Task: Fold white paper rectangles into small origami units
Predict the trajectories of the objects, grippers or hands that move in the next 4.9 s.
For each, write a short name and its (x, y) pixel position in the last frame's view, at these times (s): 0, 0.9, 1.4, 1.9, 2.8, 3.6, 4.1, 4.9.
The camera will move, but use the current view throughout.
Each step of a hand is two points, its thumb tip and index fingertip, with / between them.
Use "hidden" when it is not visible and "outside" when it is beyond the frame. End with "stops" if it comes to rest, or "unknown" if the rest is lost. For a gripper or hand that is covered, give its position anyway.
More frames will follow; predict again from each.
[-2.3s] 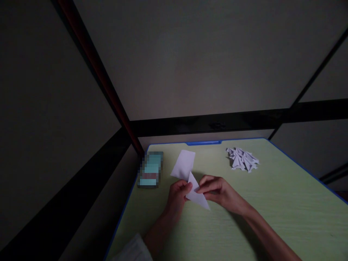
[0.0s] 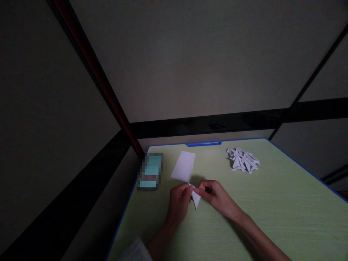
creased white paper: (195, 196) (194, 189) (195, 187) (198, 189) (194, 185) (198, 189) (200, 196) (199, 185)
left hand: (193, 185)/(192, 197) (189, 183)/(191, 192) (195, 186)/(193, 194) (194, 187)/(190, 198) (189, 182)/(185, 192) (195, 185)/(199, 184) (192, 187)/(196, 184) (195, 186)/(192, 194)
right hand: (193, 189)/(203, 198) (193, 185)/(193, 193) (198, 183)/(197, 192) (198, 182)/(202, 193) (195, 189)/(190, 184) (199, 187)/(199, 183) (207, 181)/(204, 195) (199, 184)/(204, 186)

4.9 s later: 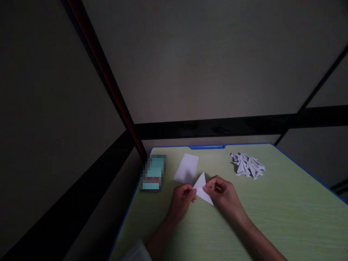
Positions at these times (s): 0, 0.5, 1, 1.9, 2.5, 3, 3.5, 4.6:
creased white paper: (202, 189) (200, 192) (203, 201) (198, 195) (202, 194) (202, 195) (201, 194) (199, 197)
left hand: (198, 189)/(195, 198) (201, 195)/(196, 202) (203, 202)/(198, 206) (197, 192)/(195, 194) (193, 195)/(197, 195) (190, 190)/(194, 193) (190, 192)/(191, 197) (199, 196)/(196, 195)
right hand: (202, 188)/(208, 190) (196, 206)/(206, 200) (203, 214)/(204, 207) (201, 189)/(206, 191) (207, 193)/(204, 190) (209, 192)/(204, 194) (209, 188)/(207, 195) (202, 197)/(202, 190)

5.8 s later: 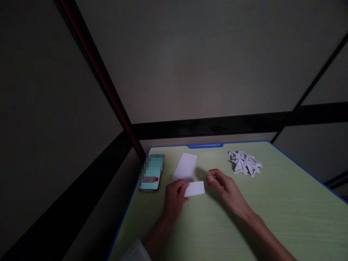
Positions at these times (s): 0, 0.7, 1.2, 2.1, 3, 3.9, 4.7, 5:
creased white paper: (194, 189) (213, 183) (198, 186) (198, 189) (203, 188) (196, 182) (197, 195) (197, 199)
left hand: (186, 182)/(189, 190) (184, 185)/(188, 189) (193, 183)/(188, 193) (200, 198)/(199, 184) (197, 187)/(198, 184) (190, 182)/(189, 180) (190, 182)/(186, 177) (194, 185)/(191, 184)
right hand: (212, 177)/(209, 181) (219, 176)/(218, 182) (204, 184)/(207, 190) (200, 187)/(210, 197) (207, 183)/(210, 188) (205, 182)/(202, 184) (202, 188)/(204, 182) (198, 193)/(201, 194)

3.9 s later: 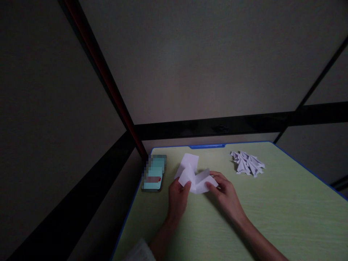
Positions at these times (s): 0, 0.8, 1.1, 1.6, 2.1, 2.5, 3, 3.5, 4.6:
creased white paper: (198, 182) (199, 195) (199, 199) (206, 202) (205, 201) (201, 194) (203, 183) (199, 198) (205, 204)
left hand: (191, 182)/(191, 180) (192, 182)/(188, 177) (196, 185)/(192, 184) (200, 190)/(205, 192) (199, 189)/(199, 189) (190, 186)/(192, 186) (192, 186)/(188, 175) (195, 186)/(192, 184) (198, 190)/(203, 186)
right hand: (207, 182)/(204, 184) (204, 188)/(206, 182) (200, 193)/(203, 194) (206, 181)/(205, 190) (201, 187)/(201, 190) (206, 181)/(212, 184) (209, 180)/(204, 179) (200, 190)/(203, 191) (206, 186)/(205, 182)

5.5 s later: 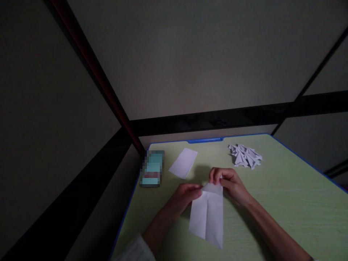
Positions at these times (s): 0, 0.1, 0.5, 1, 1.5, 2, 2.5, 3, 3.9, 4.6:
creased white paper: (208, 212) (208, 212) (204, 207) (203, 199) (203, 196) (203, 199) (204, 196) (198, 197) (197, 195) (200, 195)
left hand: (203, 192)/(204, 194) (202, 188)/(201, 198) (203, 190)/(202, 198) (200, 186)/(199, 194) (198, 184)/(199, 190) (196, 182)/(192, 193) (196, 182)/(198, 188) (191, 179)/(194, 184) (191, 177)/(190, 187) (195, 184)/(199, 181)
right hand: (214, 182)/(218, 187) (213, 183)/(217, 189) (211, 180)/(208, 174) (202, 181)/(203, 181) (200, 179)/(204, 183) (200, 178)/(204, 184) (201, 179)/(198, 179) (195, 188)/(190, 180) (197, 186)/(188, 178) (196, 183)/(191, 175)

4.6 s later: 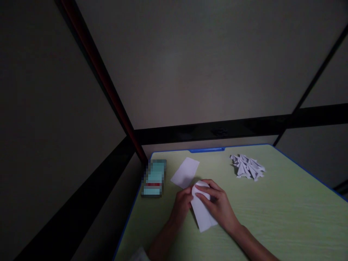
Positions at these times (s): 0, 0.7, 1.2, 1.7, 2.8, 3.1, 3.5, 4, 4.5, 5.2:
creased white paper: (202, 207) (204, 205) (205, 208) (207, 209) (210, 209) (210, 209) (208, 207) (207, 217) (206, 218) (203, 217)
left hand: (196, 196)/(201, 193) (196, 192)/(198, 196) (196, 195)/(202, 195) (198, 196)/(202, 199) (202, 197)/(206, 194) (202, 198)/(206, 194) (200, 199)/(205, 196) (197, 205)/(203, 207) (199, 204)/(206, 202) (203, 202)/(206, 203)
right hand: (197, 194)/(193, 186) (200, 190)/(199, 191) (198, 193)/(200, 195) (199, 193)/(202, 197) (205, 194)/(203, 195) (204, 193)/(203, 195) (203, 193)/(203, 197) (205, 198)/(197, 198) (206, 202)/(199, 202) (204, 199)/(201, 200)

